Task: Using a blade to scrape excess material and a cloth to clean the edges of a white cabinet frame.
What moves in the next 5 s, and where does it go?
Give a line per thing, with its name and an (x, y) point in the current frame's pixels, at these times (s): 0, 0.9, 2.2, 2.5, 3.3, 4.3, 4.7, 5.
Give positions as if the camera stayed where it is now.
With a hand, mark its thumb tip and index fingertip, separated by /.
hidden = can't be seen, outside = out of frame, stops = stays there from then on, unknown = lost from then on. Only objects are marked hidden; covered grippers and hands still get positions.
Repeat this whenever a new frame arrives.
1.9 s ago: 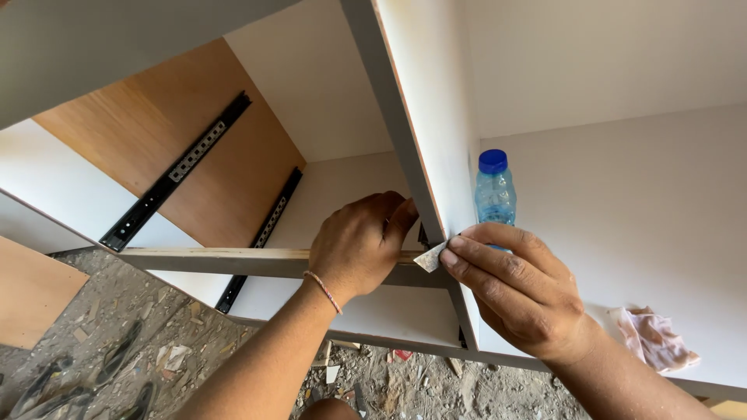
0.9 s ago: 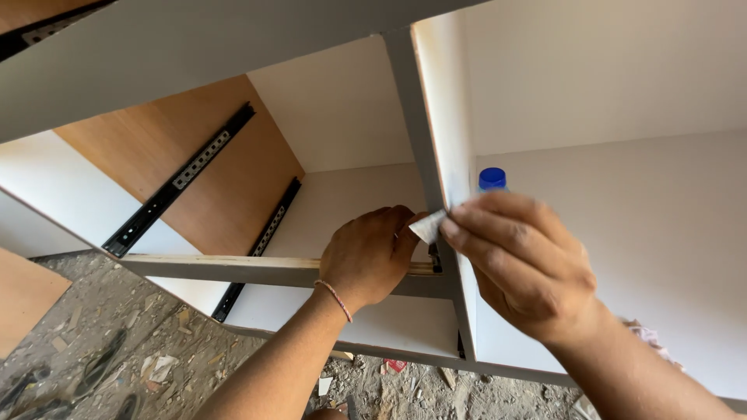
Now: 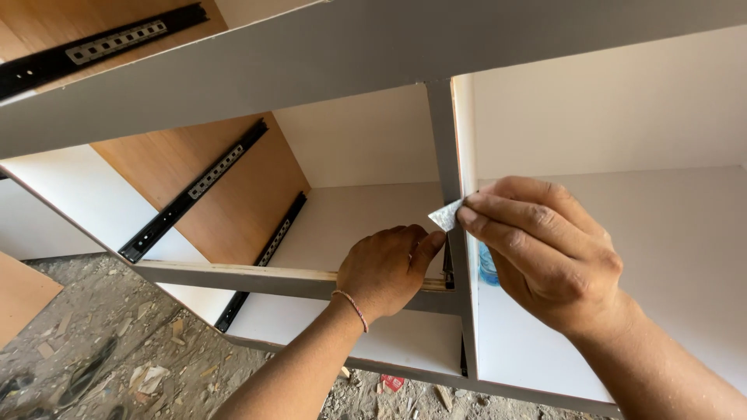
small metal blade: (448, 215) (450, 218) (432, 179) (427, 179) (438, 126) (431, 112) (594, 296) (577, 329)
left hand: (440, 233)/(420, 258) (444, 240)/(425, 266) (438, 238)/(419, 264) (436, 239)/(421, 266) (444, 241)/(425, 268) (445, 244)/(430, 264) (452, 225)/(367, 150) (466, 140)/(366, 30)
right hand: (463, 206)/(461, 208) (470, 212)/(466, 215) (457, 178)/(451, 181) (449, 176)/(443, 177) (462, 124)/(458, 122) (458, 118)/(455, 116) (598, 308)/(606, 306) (584, 344)/(582, 324)

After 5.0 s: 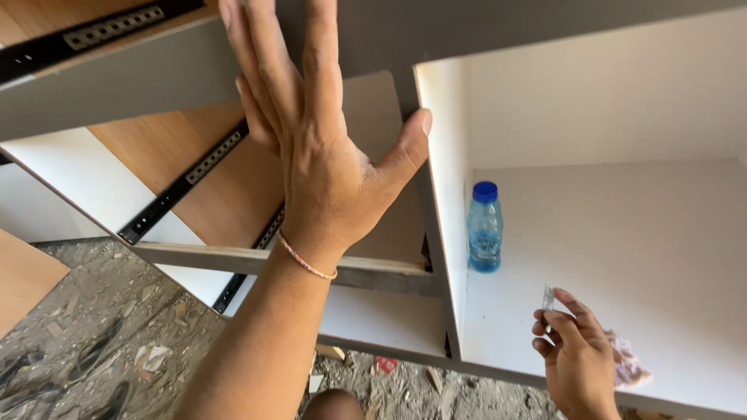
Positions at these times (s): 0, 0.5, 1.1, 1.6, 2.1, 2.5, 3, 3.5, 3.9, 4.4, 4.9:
small metal blade: (547, 303) (535, 314) (536, 307) (484, 255) (453, 243) (450, 236) (438, 244) (469, 247) (451, 240) (461, 237) (468, 258)
left hand: (427, 113)/(324, 2) (441, 231)/(408, 171) (446, 229)/(414, 215) (469, 232)/(431, 228) (434, 243)/(421, 212) (422, 238)/(417, 212) (428, 243)/(413, 207) (448, 237)/(412, 217) (435, 225)/(418, 216) (446, 247)/(438, 212) (434, 256)/(444, 215)
right hand: (554, 317)/(552, 298) (536, 322)/(541, 301) (535, 322)/(539, 300) (481, 274)/(491, 244) (455, 259)/(461, 235) (449, 253)/(458, 229) (437, 250)/(453, 235) (470, 256)/(479, 243) (450, 253)/(459, 234) (464, 251)/(467, 235) (475, 255)/(478, 238)

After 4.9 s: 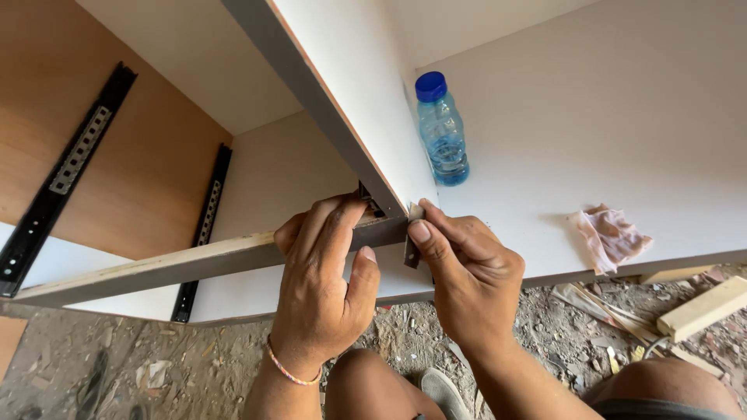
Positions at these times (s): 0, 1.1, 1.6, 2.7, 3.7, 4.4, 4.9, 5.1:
small metal blade: (413, 239) (406, 234) (406, 235) (400, 219) (380, 215) (480, 239) (491, 218) (481, 222)
left hand: (365, 254)/(363, 199) (363, 261)/(370, 196) (363, 260)/(373, 196) (360, 264)/(371, 201) (353, 261)/(360, 202) (386, 173)/(302, 120) (413, 254)/(336, 244) (422, 286)/(372, 264)
right hand: (420, 233)/(420, 210) (422, 214)/(420, 201) (422, 210)/(419, 196) (416, 202)/(414, 186) (411, 203)/(413, 187) (516, 222)/(508, 218) (555, 207)/(550, 210) (554, 205)/(550, 207)

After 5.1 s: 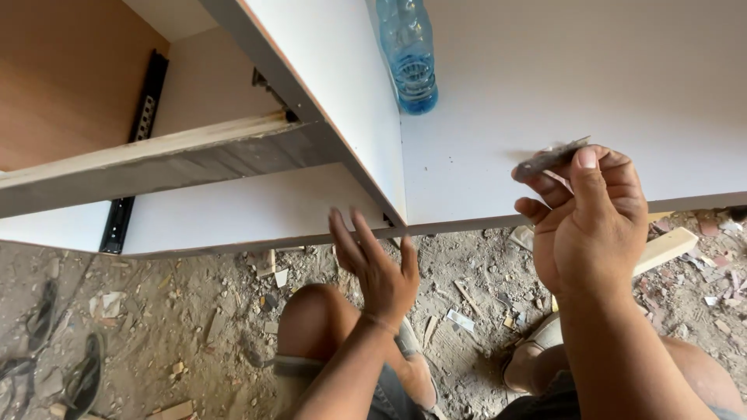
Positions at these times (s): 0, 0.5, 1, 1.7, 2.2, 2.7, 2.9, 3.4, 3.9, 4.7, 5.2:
small metal blade: (551, 159) (644, 170) (644, 170) (418, 231) (479, 214) (445, 175) stops
pale pink cloth: (655, 203) (655, 203) (655, 203) (655, 203) (655, 203) (548, 187) (503, 235) (387, 230) (80, 219) outside outside
left hand: (410, 240)/(358, 214) (485, 214)/(423, 167) (505, 200)/(457, 145) (394, 267)/(371, 225) (402, 229)/(374, 207) (398, 218)/(385, 194) (405, 222)/(383, 190) (398, 230)/(335, 178) (176, 160)/(107, 102) (212, 172)/(219, 188) outside
right hand: (585, 153)/(579, 154) (653, 169)/(673, 147) (655, 177)/(660, 164) (412, 230)/(415, 222) (464, 214)/(467, 203) (510, 164)/(526, 147) (485, 209)/(487, 198) (466, 252)/(467, 243) (319, 158)/(313, 149) outside (323, 190)/(315, 174)

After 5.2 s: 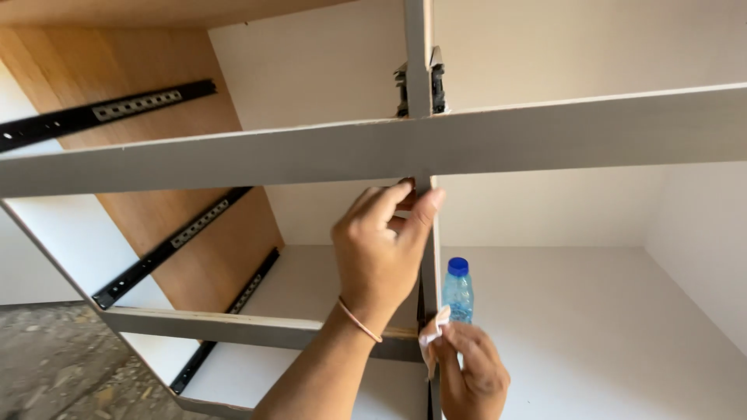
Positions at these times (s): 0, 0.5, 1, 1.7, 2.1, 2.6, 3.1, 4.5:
pale pink cloth: (433, 334) (446, 350) (440, 277) (467, 375) (459, 380) (497, 341) (547, 337) (521, 371)
left hand: (437, 191)/(419, 179) (453, 251)/(437, 218) (436, 223)/(427, 207) (447, 359)/(457, 326) (426, 404)/(431, 377) (423, 405)/(424, 389) (413, 325)/(466, 321) (461, 250)/(461, 157)
right hand: (440, 338)/(442, 326) (447, 353)/(451, 342) (448, 285)/(456, 272) (467, 386)/(472, 374) (463, 388)/(464, 380) (505, 341)/(503, 340) (560, 334)/(549, 327) (533, 377)/(535, 371)

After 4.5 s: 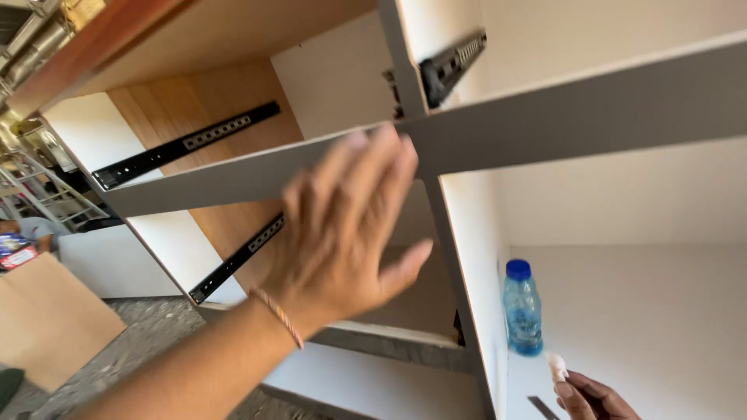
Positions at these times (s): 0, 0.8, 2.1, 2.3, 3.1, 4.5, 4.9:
pale pink cloth: (558, 369) outside outside (427, 89) (453, 166) outside outside
left hand: (430, 250)/(404, 154) (449, 136)/(426, 55) (446, 157)/(428, 44) (448, 159)/(429, 71) (423, 174)/(429, 27) (444, 154)/(416, 59) (436, 150)/(406, 53)
right hand: (570, 378)/(574, 370) outside outside (434, 79)/(460, 90) (457, 179)/(464, 178) outside outside

